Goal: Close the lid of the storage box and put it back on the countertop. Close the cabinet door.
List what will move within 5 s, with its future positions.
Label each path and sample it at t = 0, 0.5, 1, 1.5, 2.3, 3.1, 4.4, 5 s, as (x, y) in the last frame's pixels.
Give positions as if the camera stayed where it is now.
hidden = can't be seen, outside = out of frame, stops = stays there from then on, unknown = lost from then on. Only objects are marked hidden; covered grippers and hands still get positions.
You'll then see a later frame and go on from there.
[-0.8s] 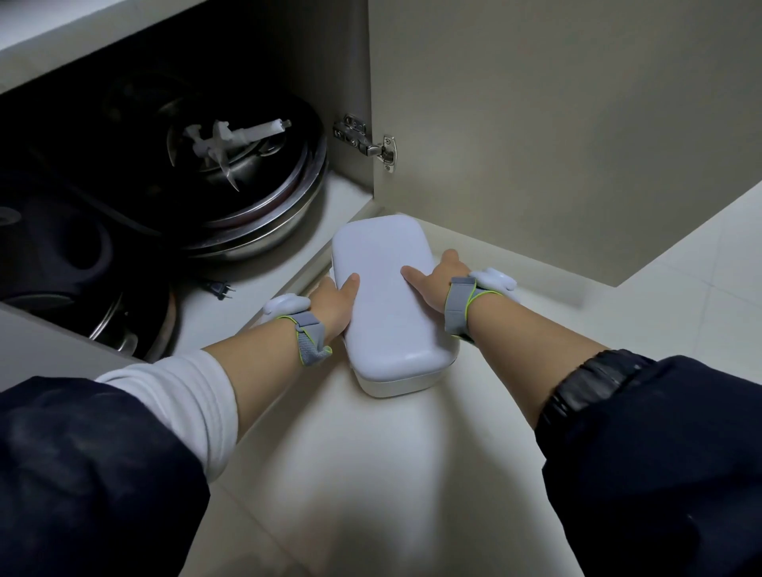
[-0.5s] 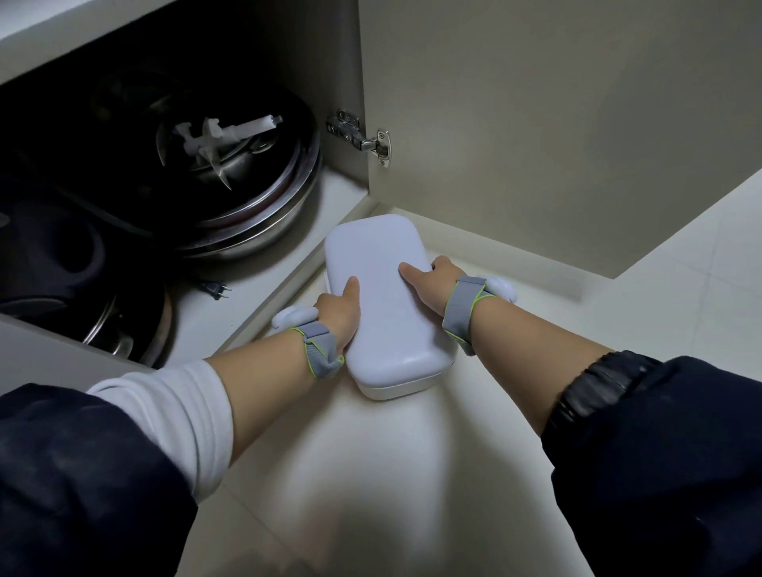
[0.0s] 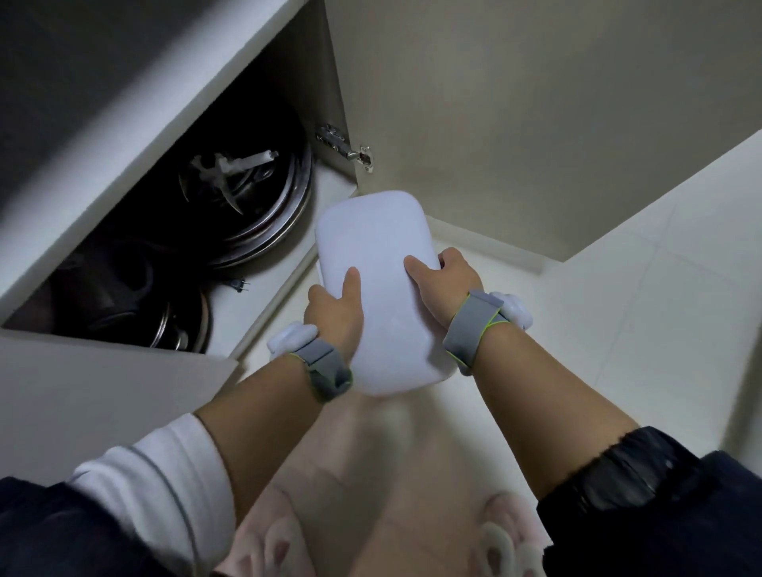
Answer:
white lidded storage box: (381, 292) (559, 74) hidden hidden hidden hidden hidden hidden

